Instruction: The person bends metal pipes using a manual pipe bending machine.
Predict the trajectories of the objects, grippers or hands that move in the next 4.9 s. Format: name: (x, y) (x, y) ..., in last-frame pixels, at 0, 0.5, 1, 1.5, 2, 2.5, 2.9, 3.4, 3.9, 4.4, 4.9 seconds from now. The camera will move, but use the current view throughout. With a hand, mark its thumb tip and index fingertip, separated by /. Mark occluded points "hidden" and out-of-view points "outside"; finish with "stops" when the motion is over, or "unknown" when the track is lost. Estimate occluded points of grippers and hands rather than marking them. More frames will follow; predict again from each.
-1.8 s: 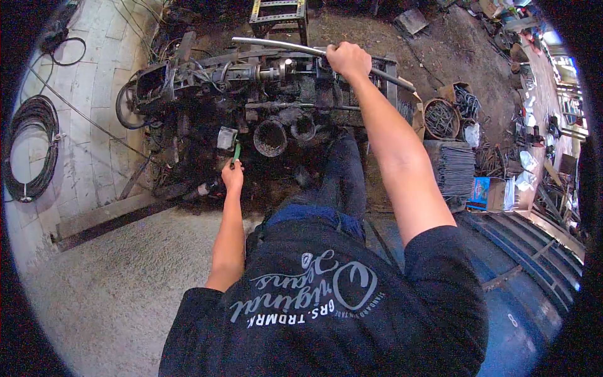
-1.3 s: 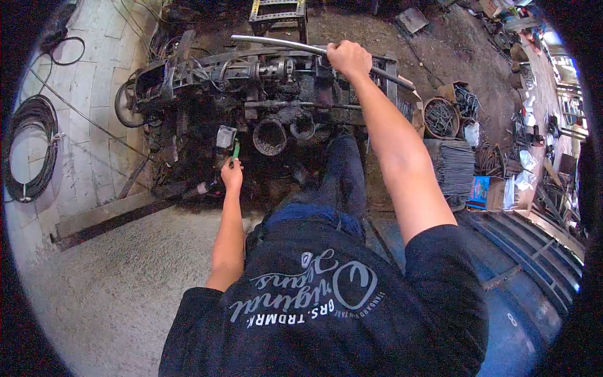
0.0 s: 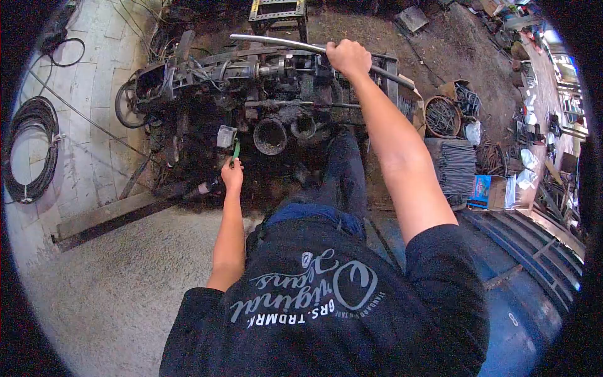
left hand: (236, 158)/(233, 157) (235, 158)/(232, 155) (235, 157)/(232, 158) (237, 157)/(237, 162) (237, 158)/(234, 161) (238, 157)/(235, 160) (237, 157)/(234, 160) (238, 157)/(236, 161) (238, 158)/(235, 161) (245, 164)/(243, 165) (251, 156)/(243, 160)

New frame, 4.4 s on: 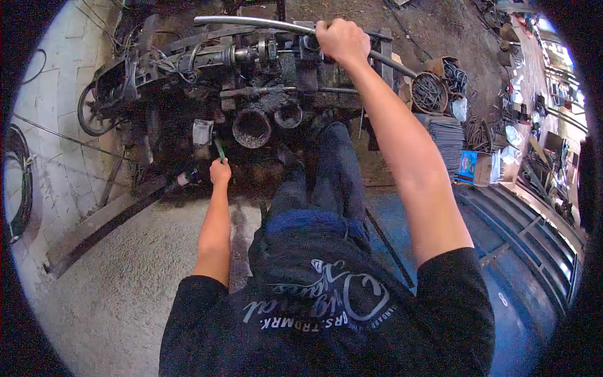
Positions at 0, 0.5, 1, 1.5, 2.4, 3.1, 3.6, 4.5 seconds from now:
thin metal rod: hidden hidden (374, 84) (359, 90) (315, 157) (143, 149) (110, 133) (115, 93)
spoked machine flywheel: (97, 108) (97, 108) (97, 108) (97, 108) (97, 108) (97, 108) (96, 108) (81, 117)
left hand: (226, 159)/(223, 160) (230, 149)/(223, 153) (234, 191)/(226, 187) (234, 218)/(232, 218) (203, 198)/(205, 198) (103, 151)/(103, 148) (79, 102)/(84, 108) (64, 104)/(63, 103)
right hand: (323, 23)/(335, 33) (322, 21)/(335, 32) (351, 107)/(355, 102) (347, 113)/(360, 116) (335, 184)/(336, 180) (130, 116)/(131, 126) (107, 115)/(104, 120) (103, 99)/(113, 95)

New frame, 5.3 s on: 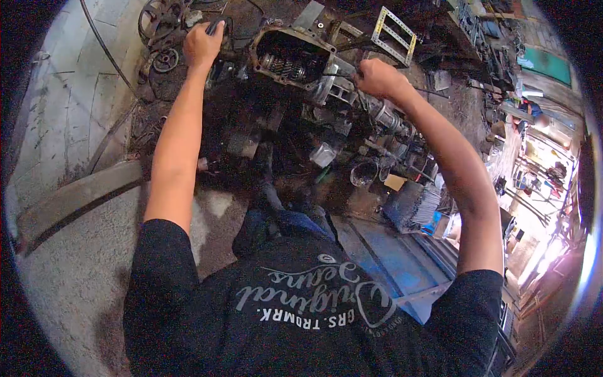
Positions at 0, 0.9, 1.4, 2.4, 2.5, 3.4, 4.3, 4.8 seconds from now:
thin metal rod: (379, 82) (378, 78) (377, 84) (377, 87) (379, 86) (396, 205) (406, 175) (406, 175)
left hand: (222, 22)/(208, 24) (206, 43)/(199, 41) (196, 36)/(179, 39) (181, 59)/(172, 52) (198, 44)/(182, 36) (295, 166)/(286, 161) (330, 195)/(321, 188) (331, 181)/(325, 187)
right hand: (359, 79)/(366, 77) (354, 76)/(367, 77) (356, 83)/(365, 79) (358, 84)/(365, 80) (357, 82)/(362, 78) (399, 227)/(398, 225) (426, 187)/(428, 187) (455, 146)/(453, 144)

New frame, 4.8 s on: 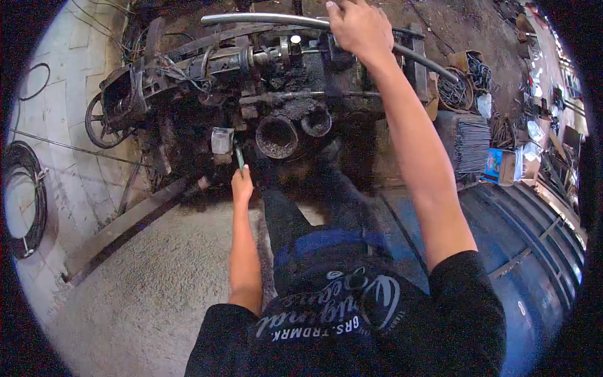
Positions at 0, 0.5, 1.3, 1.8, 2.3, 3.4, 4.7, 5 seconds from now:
long steel handle bar: (339, 27) (340, 28) (347, 28) (349, 27) (350, 29) stops
left hand: (245, 165)/(249, 173) (242, 155)/(236, 167) (241, 168)/(233, 160) stops
right hand: (331, 4)/(345, 7) (333, 4)/(347, 13) (336, 9)/(345, 18) (353, 15)/(359, 24) (355, 16)/(362, 26) (356, 17)/(364, 23) stops

